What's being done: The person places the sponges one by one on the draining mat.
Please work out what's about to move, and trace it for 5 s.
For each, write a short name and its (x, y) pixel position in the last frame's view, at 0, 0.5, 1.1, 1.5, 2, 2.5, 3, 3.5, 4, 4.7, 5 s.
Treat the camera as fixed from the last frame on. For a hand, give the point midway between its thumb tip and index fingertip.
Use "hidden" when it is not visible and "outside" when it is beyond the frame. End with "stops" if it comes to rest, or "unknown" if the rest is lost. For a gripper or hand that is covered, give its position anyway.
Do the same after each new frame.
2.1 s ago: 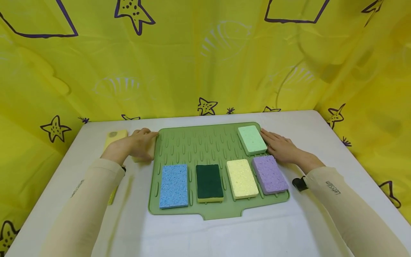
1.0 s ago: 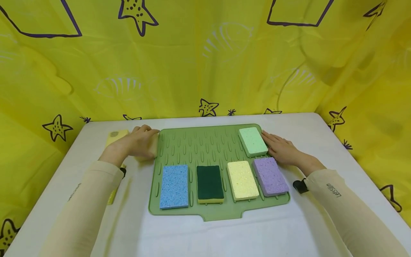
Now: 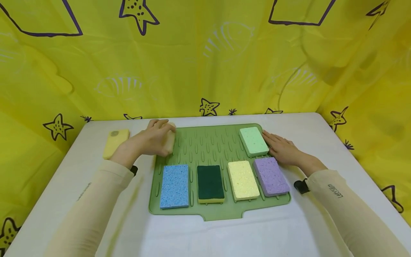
beige sponge: (164, 138) (173, 137) (185, 137) (190, 138) (200, 139) (209, 140) (218, 142) (227, 142) stops
left hand: (172, 142) (180, 142) (192, 141) (199, 142) (208, 145) (216, 145) (225, 146) (235, 147) (239, 149) (237, 140) (229, 138)

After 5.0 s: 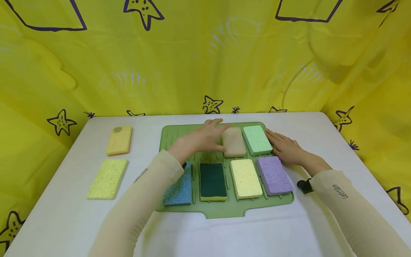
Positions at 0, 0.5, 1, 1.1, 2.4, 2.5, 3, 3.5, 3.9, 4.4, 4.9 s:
left hand: (233, 137) (216, 135) (199, 138) (196, 139) (152, 151) (150, 152) (138, 161) (130, 171) (127, 174) stops

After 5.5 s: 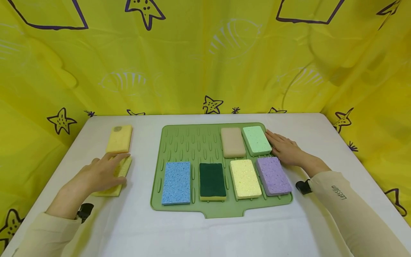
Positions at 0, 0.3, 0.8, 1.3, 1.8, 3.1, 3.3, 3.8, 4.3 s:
lemon-yellow porous sponge: (112, 176) (117, 174) (124, 168) (134, 162) (140, 158) (171, 143) (176, 141) (187, 139) (199, 139)
left hand: (130, 167) (133, 164) (140, 158) (148, 152) (154, 148) (186, 134) (190, 133) (201, 130) (212, 130)

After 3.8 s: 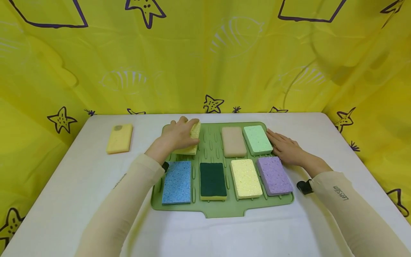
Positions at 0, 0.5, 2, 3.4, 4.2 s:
lemon-yellow porous sponge: (187, 138) (199, 139) (210, 145) stops
left hand: (202, 129) (213, 129) (222, 140) (189, 126) (157, 127)

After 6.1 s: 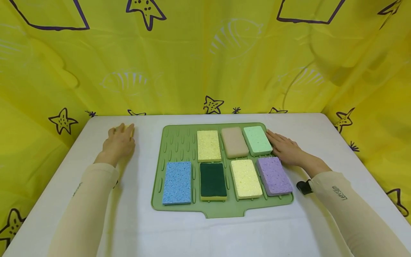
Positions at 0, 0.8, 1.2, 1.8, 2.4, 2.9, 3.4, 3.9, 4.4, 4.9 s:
golden-yellow sponge with a dark spot: (121, 139) (122, 139) (125, 137) (135, 135) (145, 135) (156, 136) (167, 138) (176, 139) (181, 142) (181, 143)
left hand: (134, 131) (135, 130) (137, 127) (146, 126) (156, 126) (167, 127) (178, 128) (189, 128) (194, 133) (193, 134)

